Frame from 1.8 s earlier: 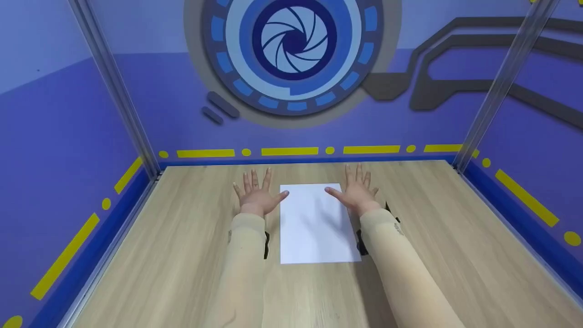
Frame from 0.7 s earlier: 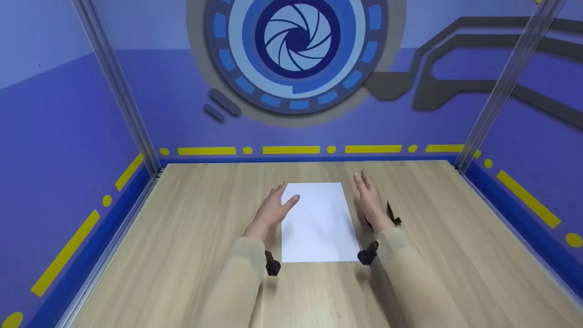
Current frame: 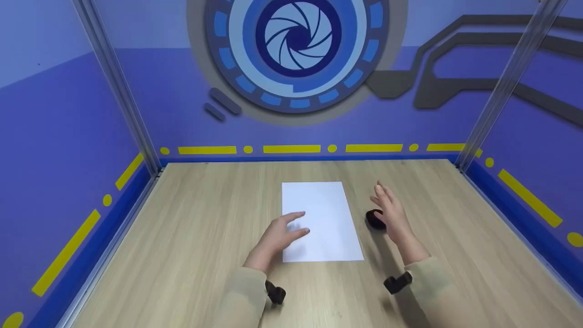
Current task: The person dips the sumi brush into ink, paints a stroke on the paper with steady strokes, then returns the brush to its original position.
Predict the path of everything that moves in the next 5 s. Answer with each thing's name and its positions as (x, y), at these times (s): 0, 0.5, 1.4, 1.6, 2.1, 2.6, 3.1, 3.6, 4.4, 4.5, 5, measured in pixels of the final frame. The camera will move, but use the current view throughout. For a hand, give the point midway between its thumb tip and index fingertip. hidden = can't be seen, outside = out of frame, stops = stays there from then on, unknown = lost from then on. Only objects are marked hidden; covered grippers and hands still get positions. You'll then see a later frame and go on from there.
black sumi brush: (400, 230) (400, 230) (400, 230) (400, 230) (400, 230) (398, 241) (394, 239) (379, 219) (387, 197) (393, 194) (423, 175)
left hand: (310, 224) (314, 243) (310, 252) (310, 251) unknown
right hand: (381, 188) (400, 206) (409, 235) (409, 240) (407, 252) (406, 253) (404, 251) (401, 233) (397, 203) (399, 198) (427, 180)

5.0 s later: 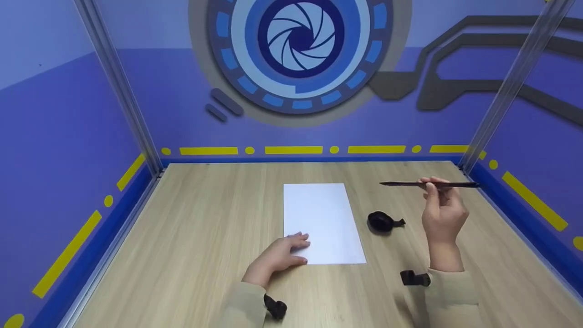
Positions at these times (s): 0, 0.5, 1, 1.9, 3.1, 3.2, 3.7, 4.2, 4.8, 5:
black sumi brush: (432, 184) (445, 190) (444, 198) (434, 212) (433, 211) (434, 210) (429, 208) (428, 208) (434, 209) (434, 211)
right hand: (431, 183) (448, 187) (450, 197) (440, 209) (439, 207) (441, 205) (433, 205) (432, 206) (441, 207) (439, 208)

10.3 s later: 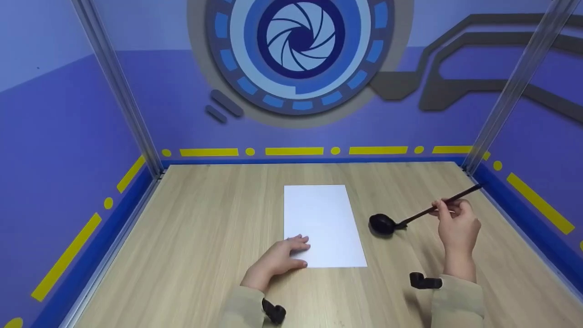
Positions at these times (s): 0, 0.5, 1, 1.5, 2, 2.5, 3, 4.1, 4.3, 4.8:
black sumi brush: (434, 208) (443, 202) (446, 201) (440, 200) (427, 197) (409, 192) (380, 191) (336, 188) (330, 188) (320, 188)
right hand: (442, 203) (447, 200) (452, 199) (449, 199) (438, 195) (417, 192) (388, 190) (341, 185) (335, 186) (323, 187)

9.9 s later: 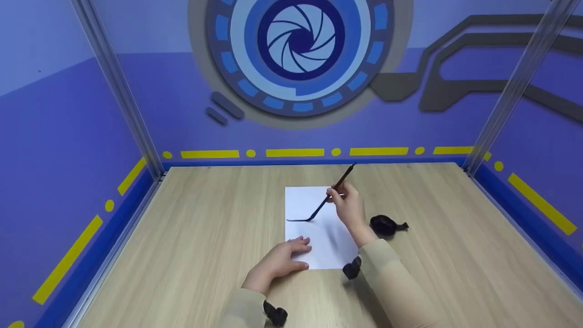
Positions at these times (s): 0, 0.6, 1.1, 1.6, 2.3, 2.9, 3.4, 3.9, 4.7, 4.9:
black sumi brush: (332, 192) (335, 191) (339, 191) (343, 191) (349, 191) (352, 191) (354, 191) (360, 190) (371, 180) (375, 178)
right hand: (333, 192) (336, 192) (340, 191) (344, 191) (349, 191) (352, 191) (354, 190) (360, 190) (371, 181) (374, 179)

